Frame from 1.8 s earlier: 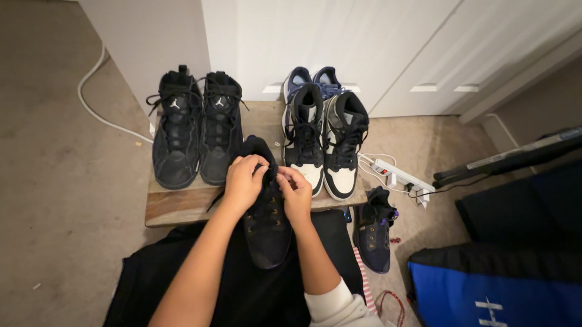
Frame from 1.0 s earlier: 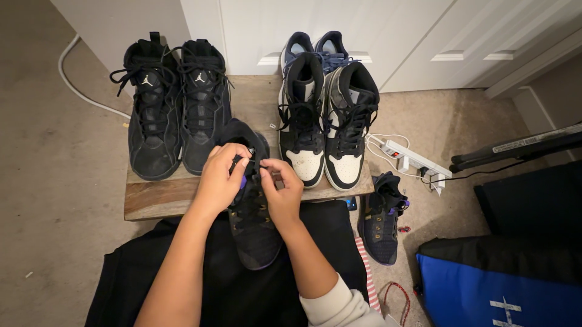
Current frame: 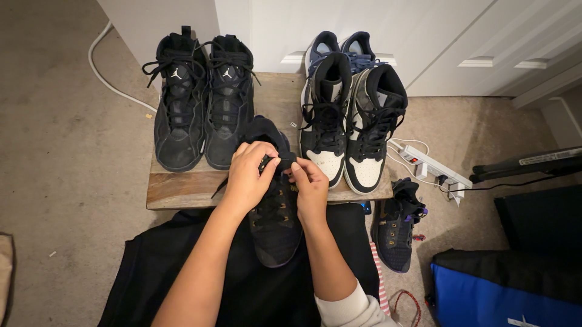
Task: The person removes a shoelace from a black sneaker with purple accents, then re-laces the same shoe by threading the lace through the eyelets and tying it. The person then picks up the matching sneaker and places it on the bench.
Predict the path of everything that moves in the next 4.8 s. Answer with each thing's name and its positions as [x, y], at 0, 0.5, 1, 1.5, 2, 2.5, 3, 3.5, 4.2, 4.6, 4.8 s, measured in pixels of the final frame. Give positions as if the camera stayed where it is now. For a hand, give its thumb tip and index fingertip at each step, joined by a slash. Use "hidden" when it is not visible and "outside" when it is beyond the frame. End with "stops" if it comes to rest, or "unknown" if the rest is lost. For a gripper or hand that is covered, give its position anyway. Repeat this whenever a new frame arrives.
black shoelace: [280, 165] [284, 164] [284, 165] [284, 165] [287, 161] [302, 156] [330, 155] [284, 163] [298, 162] [290, 161] [292, 160]
left hand: [277, 160]/[273, 155] [282, 163]/[280, 156] [282, 155]/[282, 151] [282, 156]/[281, 152] [292, 162]/[277, 158] [283, 158]/[275, 154] [283, 158]/[277, 152] [280, 151]/[278, 150] [269, 151]/[276, 154] [280, 169]/[278, 166] [272, 178]/[274, 168]
right hand: [294, 165]/[291, 158] [293, 163]/[291, 156] [288, 165]/[290, 154] [291, 164]/[288, 153] [291, 159]/[288, 157] [330, 158]/[327, 160] [405, 158]/[404, 159] [288, 162]/[293, 159] [319, 163]/[320, 164] [299, 162]/[295, 163] [301, 159]/[300, 165]

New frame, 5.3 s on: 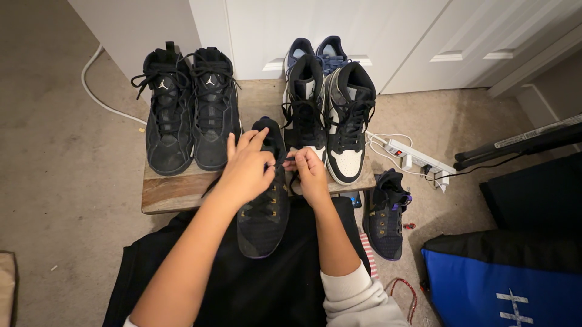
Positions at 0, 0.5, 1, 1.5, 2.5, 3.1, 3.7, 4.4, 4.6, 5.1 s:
black shoelace: [286, 165] [278, 163] [279, 163] [273, 165] [277, 161] [279, 161] [281, 160] [261, 176] [254, 185] [260, 196]
left hand: [272, 170]/[268, 168] [270, 162]/[261, 159] [272, 160]/[271, 157] [268, 162]/[259, 162] [262, 165]/[261, 159] [267, 164]/[263, 161] [259, 153]/[255, 137] [232, 165]/[223, 167] [218, 167]/[210, 170] [244, 178]/[255, 182]
right hand: [298, 154]/[294, 160] [282, 162]/[280, 162] [282, 162]/[282, 161] [274, 163]/[274, 163] [286, 157]/[280, 157] [289, 156]/[285, 157] [292, 158]/[290, 160] [315, 173]/[308, 165] [309, 181]/[299, 174] [282, 194]/[275, 185]

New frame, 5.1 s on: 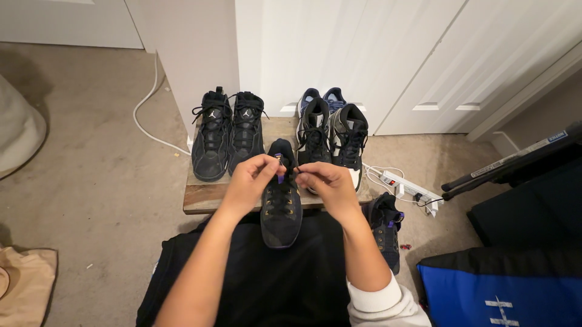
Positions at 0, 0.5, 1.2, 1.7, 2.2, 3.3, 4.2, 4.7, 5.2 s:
black shoelace: [286, 177] [287, 179] [293, 165] [292, 160] [290, 148] [290, 159] [287, 147] stops
left hand: [277, 163]/[283, 168] [287, 179]/[291, 172] [289, 175]/[292, 164] [277, 181]/[282, 171] [246, 170]/[248, 171] [266, 170]/[264, 169] [277, 167]/[279, 164] [278, 162]/[276, 159] [278, 167]/[277, 162]
right hand: [302, 176]/[297, 170] [292, 176]/[288, 161] [298, 168]/[296, 167] [293, 177]/[291, 176] [320, 171]/[317, 171] [301, 170]/[302, 168] [283, 166]/[275, 158] [282, 169]/[286, 157] [290, 166]/[289, 162]

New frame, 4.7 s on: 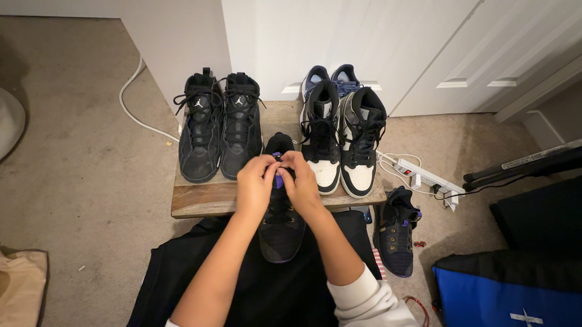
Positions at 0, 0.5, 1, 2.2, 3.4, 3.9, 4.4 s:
black sneaker with purple accents: [281, 199] [281, 199] [281, 199] [281, 199] [282, 190] [281, 143] [273, 124]
black shoelace: [279, 167] [281, 165] [281, 168] [280, 164] [277, 103] stops
left hand: [276, 163]/[273, 159] [276, 169]/[274, 162] [278, 167]/[277, 164] [259, 163]/[254, 155] [291, 254]/[275, 203] [283, 203]/[274, 167] [283, 182]/[274, 149]
right hand: [280, 170]/[285, 157] [290, 166]/[289, 162] [283, 173]/[288, 169] [304, 166]/[309, 164] [293, 165]/[293, 152] [296, 119]/[294, 113] [287, 99]/[282, 93]

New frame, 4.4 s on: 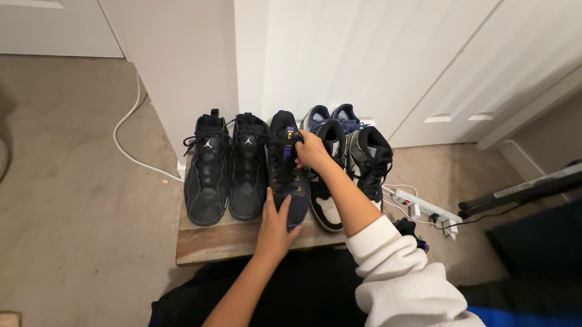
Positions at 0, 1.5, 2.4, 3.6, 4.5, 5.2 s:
black sneaker with purple accents: [287, 170] [284, 168] [287, 161] [296, 156] stops
black sneaker with purple accents: [409, 236] [409, 236] [409, 236] [409, 236] [409, 236] [417, 263]
left hand: [299, 228]/[289, 195] [226, 142]/[235, 130] [218, 144]/[225, 133] [275, 197]/[275, 166] [431, 283]/[438, 261] [424, 289]/[434, 274]
right hand: [299, 144]/[293, 138] [295, 140]/[291, 133] [303, 135]/[300, 127] [304, 205]/[319, 172] [439, 263]/[447, 246] [423, 255]/[426, 247]

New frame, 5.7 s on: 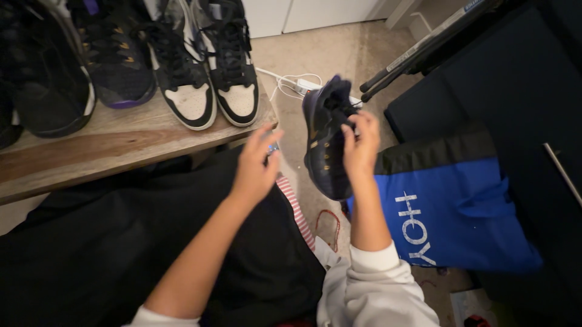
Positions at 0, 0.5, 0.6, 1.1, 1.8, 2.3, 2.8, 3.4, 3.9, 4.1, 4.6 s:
black sneaker with purple accents: [329, 139] [143, 108] [105, 115] [27, 103] [50, 82] [67, 86] [29, 86] [67, 97] [50, 101] [36, 130] outside
black shoelace: hidden hidden hidden hidden hidden hidden hidden hidden outside [98, 23] [205, 77]
left hand: [275, 155]/[279, 134] [145, 149]/[111, 116] [121, 152]/[72, 122] [48, 132]/[1, 110] [65, 111]/[24, 88] [82, 120]/[52, 101] [66, 107]/outside [55, 95]/[35, 68] [21, 97]/[7, 82] outside outside
right hand: [346, 127]/[351, 121] [159, 80]/[160, 67] [100, 87]/[95, 73] [22, 91]/[11, 79] [55, 76]/[54, 66] [53, 86]/[33, 62] [50, 85]/[12, 45] [88, 65]/[91, 60] outside [116, 10]/[106, 19] [216, 65]/[202, 67]

